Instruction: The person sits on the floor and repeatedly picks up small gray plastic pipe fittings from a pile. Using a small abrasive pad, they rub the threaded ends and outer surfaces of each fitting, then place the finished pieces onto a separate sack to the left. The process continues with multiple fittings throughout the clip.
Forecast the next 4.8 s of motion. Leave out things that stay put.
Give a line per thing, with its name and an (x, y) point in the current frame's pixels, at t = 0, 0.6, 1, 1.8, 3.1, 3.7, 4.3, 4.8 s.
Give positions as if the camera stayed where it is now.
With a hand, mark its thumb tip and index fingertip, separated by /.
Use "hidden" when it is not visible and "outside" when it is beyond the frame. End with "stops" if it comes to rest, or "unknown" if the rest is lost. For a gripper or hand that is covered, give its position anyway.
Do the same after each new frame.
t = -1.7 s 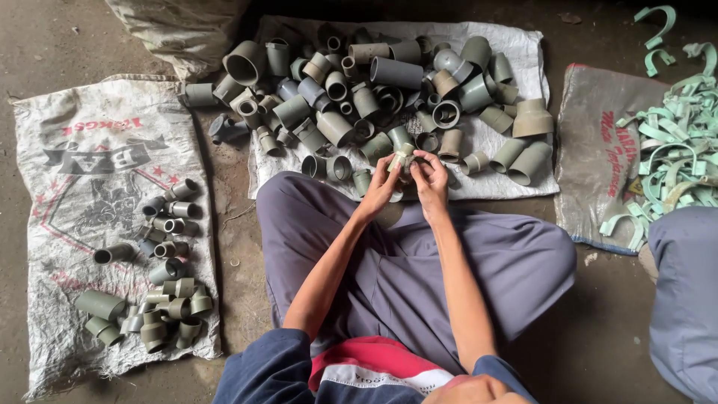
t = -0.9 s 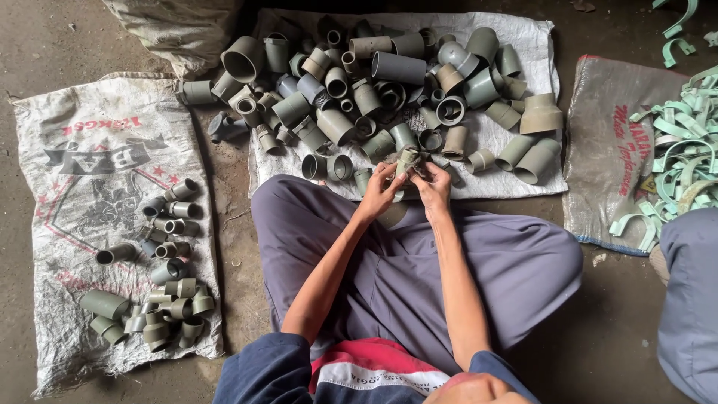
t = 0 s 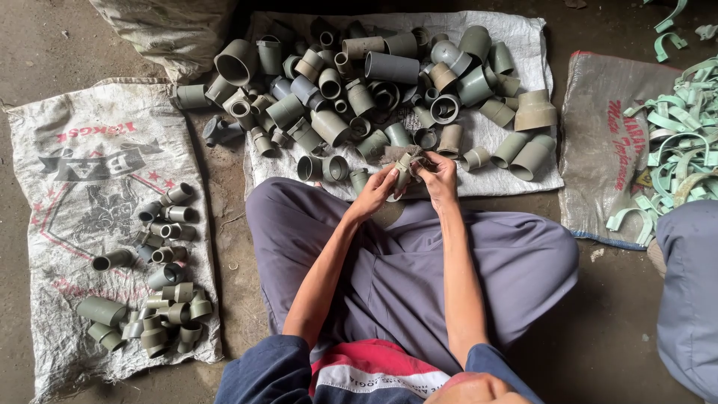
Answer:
gray threaded pipe fitting: (404, 168) (405, 166) (406, 165) (398, 170) (397, 160) (385, 157) (390, 157) (399, 160)
gray-brown scrubbing rag: (408, 158) (420, 161) (419, 157) (419, 165) (414, 172) (399, 174) (407, 177) (413, 177)
left hand: (399, 168)/(412, 171) (406, 175)/(398, 161) (397, 166)/(412, 174) (380, 160)/(384, 163) (391, 164)/(401, 181) (388, 165)/(384, 157) (388, 169)/(393, 161) (400, 172)/(394, 170)

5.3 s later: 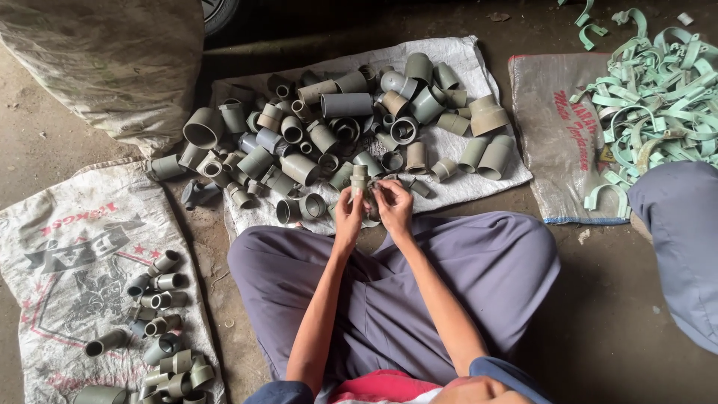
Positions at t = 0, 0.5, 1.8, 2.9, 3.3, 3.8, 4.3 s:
gray threaded pipe fitting: (359, 180) (356, 181) (360, 182) (351, 181) (349, 180) (328, 166) (340, 131)
gray-brown scrubbing rag: (376, 199) (372, 200) (375, 195) (383, 185) (380, 191) (386, 180) (389, 177)
left hand: (359, 190)/(362, 185) (356, 191)/(365, 200) (352, 190)/(360, 181) (351, 191)/(356, 186) (359, 188)/(354, 178) (354, 183)/(358, 164) (381, 150)/(374, 149)
right hand: (373, 190)/(375, 184) (368, 192)/(370, 186) (372, 187)/(373, 181) (384, 176)/(386, 169) (379, 175)/(383, 175) (372, 160)/(376, 152) (368, 180)/(375, 162)

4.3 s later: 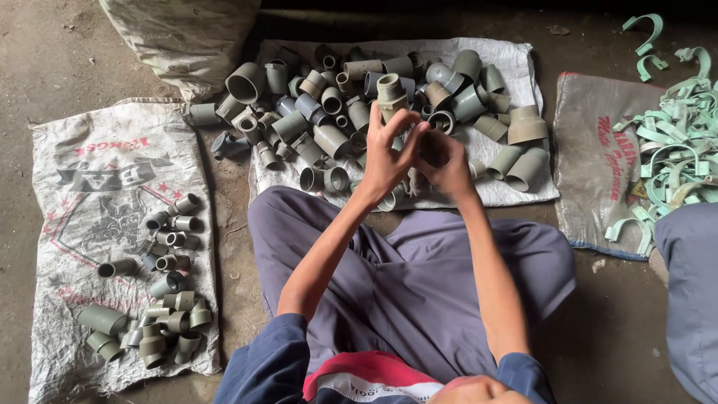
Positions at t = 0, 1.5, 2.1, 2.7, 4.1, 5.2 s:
gray threaded pipe fitting: (392, 98) (388, 165) (394, 160) (393, 161) (396, 132) (376, 143)
gray-brown scrubbing rag: (424, 157) (429, 141) (424, 143) (420, 144) (416, 154) (348, 123)
left hand: (428, 124)/(420, 122) (373, 152)/(386, 146) (389, 150)/(395, 142) (390, 145)/(394, 153) (385, 117)/(390, 115) (302, 88)/(310, 86)
right hand: (402, 157)/(414, 140) (420, 131)/(425, 122) (416, 134)/(420, 124) (411, 137)/(415, 126) (388, 147)/(406, 126) (379, 158)/(388, 141)

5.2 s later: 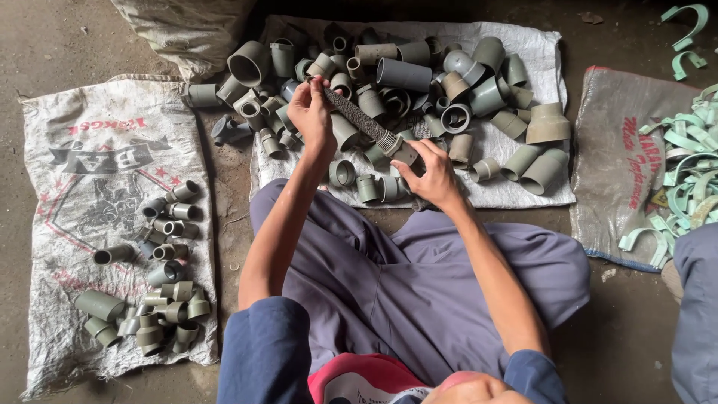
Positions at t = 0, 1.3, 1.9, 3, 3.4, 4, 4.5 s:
gray threaded pipe fitting: (392, 145) (413, 164) (418, 168) (470, 146) (391, 149) (125, 231) hidden
gray-brown scrubbing rag: (361, 119) (397, 166) (378, 161) (390, 149) (388, 138) stops
left hand: (313, 78)/(321, 77) (396, 167)/(389, 160) (358, 156)/(344, 140) (360, 156)/(356, 119) (393, 179)/(373, 155) (136, 229)/(105, 233) (159, 210)/(133, 210)
right hand: (394, 161)/(405, 142) (400, 174)/(402, 151) (411, 178)/(413, 157) (458, 151)/(462, 133) (395, 152)/(399, 153) (380, 203)/(378, 201) (371, 207)/(370, 205)

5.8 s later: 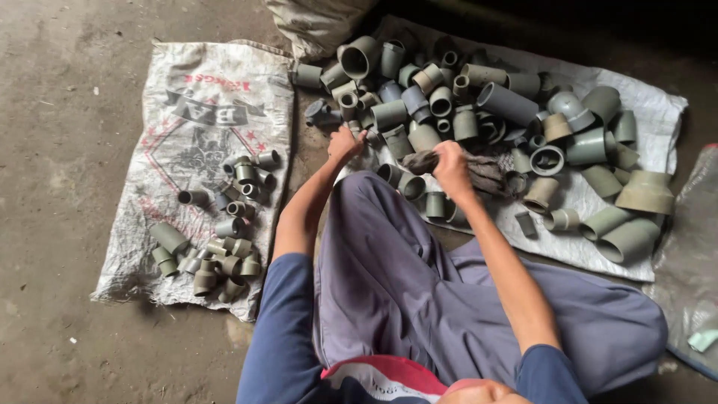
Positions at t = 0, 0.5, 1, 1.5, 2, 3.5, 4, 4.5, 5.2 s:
gray-brown scrubbing rag: (466, 169) (571, 201) (556, 205) (509, 210) (502, 211) (498, 197) (498, 195) (492, 197) (491, 207)
gray threaded pipe fitting: (353, 131) (358, 106) (465, 174) (490, 194) (489, 192) (494, 204) (494, 205) (493, 210) (491, 216)
left hand: (367, 131)/(343, 131) (374, 97)/(364, 107) (466, 181)/(466, 170) (494, 196)/(493, 187) (496, 200)/(493, 182) (492, 200)/(493, 189) (494, 202)/(497, 185) (492, 204)/(497, 189) (491, 205)/(500, 192)
right hand: (443, 149)/(434, 150) (639, 190)/(665, 174) (598, 183)/(633, 171) (538, 199)/(545, 197) (524, 203)/(531, 203) (514, 200)/(515, 196) (526, 196)/(527, 193) (515, 194)/(524, 189) (503, 203)/(508, 194)

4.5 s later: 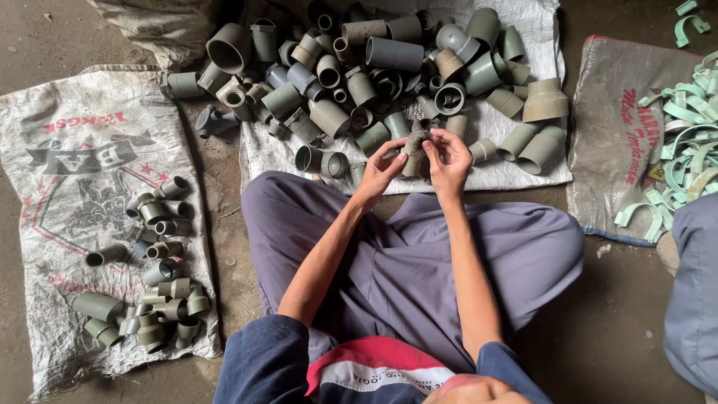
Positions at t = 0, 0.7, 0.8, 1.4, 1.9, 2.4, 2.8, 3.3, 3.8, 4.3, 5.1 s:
gray-brown scrubbing rag: (417, 146) (420, 156) (421, 156) (425, 153) (415, 154) (413, 158) (414, 161) (417, 158) (416, 159) (426, 153) (417, 143)
gray threaded pipe fitting: (412, 160) (411, 167) (412, 167) (415, 158) (406, 156) (399, 157) (398, 159) (397, 155) (389, 147) (399, 150) (397, 155)
left hand: (407, 156)/(408, 139) (406, 157)/(412, 141) (406, 156)/(411, 141) (420, 165)/(415, 157) (405, 154)/(408, 148) (391, 147)/(402, 135) (407, 157)/(407, 153) (401, 151)/(400, 148) (394, 148)/(393, 145) (393, 151)/(391, 135) (393, 152)/(397, 143)
right hand: (423, 139)/(430, 132) (416, 151)/(419, 141) (418, 148)/(419, 139) (427, 144)/(425, 136) (418, 145)/(424, 141) (413, 145)/(422, 149) (417, 146)/(427, 147) (415, 153)/(421, 141) (422, 155)/(426, 138) (424, 149)/(431, 132) (404, 153)/(410, 147)

